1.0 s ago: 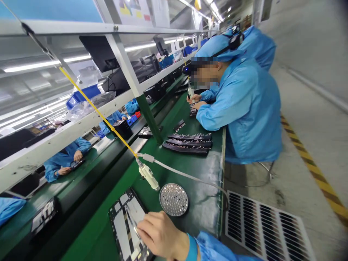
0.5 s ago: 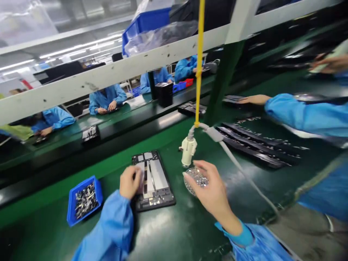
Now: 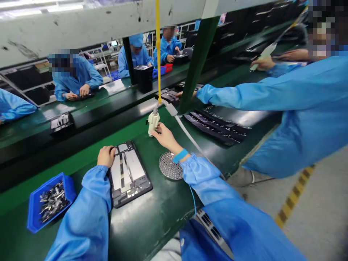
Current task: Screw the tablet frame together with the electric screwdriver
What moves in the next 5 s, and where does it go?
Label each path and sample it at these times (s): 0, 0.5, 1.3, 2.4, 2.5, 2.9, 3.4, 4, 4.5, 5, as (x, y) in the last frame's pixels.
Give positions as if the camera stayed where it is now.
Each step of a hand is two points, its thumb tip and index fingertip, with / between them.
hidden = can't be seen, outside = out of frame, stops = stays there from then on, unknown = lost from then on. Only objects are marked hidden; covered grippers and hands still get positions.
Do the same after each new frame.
cream electric screwdriver: (154, 123) (177, 124) (174, 134) (174, 134) (176, 134) (183, 131) (190, 128) (177, 133) (175, 134) (177, 146)
left hand: (114, 148)/(114, 148) (110, 160)/(109, 159) (106, 162)/(105, 160) (110, 156)/(110, 156) (119, 153)/(120, 154) (168, 161)/(167, 162) (167, 163)/(166, 165) (136, 161)/(139, 161) (98, 181)/(102, 172) (65, 201)/(63, 199)
right hand: (150, 132)/(152, 124) (159, 131)/(161, 132) (165, 134)/(165, 140) (168, 134)/(165, 140) (169, 134)/(167, 139) (170, 133)/(170, 138) (174, 130)/(176, 136) (165, 136)/(169, 143) (164, 137)/(169, 147) (170, 142)/(167, 146)

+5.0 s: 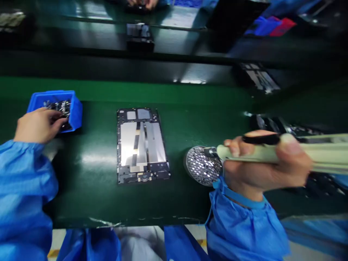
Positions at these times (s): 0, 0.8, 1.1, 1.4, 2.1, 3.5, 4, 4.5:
cream electric screwdriver: (291, 154) (150, 174) (155, 179) (173, 200) (276, 137) (258, 148) (182, 72) (117, 68)
small metal bracket: hidden hidden hidden hidden (125, 128) (121, 110) (124, 112) (126, 112)
left hand: (66, 122)/(65, 118) (56, 107)/(53, 105) (74, 103)/(77, 97) (146, 146)/(147, 149) (124, 129)/(120, 125) (120, 110)/(121, 109) (122, 112)/(124, 111) (122, 112)/(124, 113)
right hand: (271, 138)/(243, 138) (139, 170)/(131, 168) (136, 172)/(130, 169) (162, 188)/(144, 172) (248, 121)/(234, 127) (254, 137)/(232, 131) (149, 69)/(147, 87) (96, 61)/(104, 76)

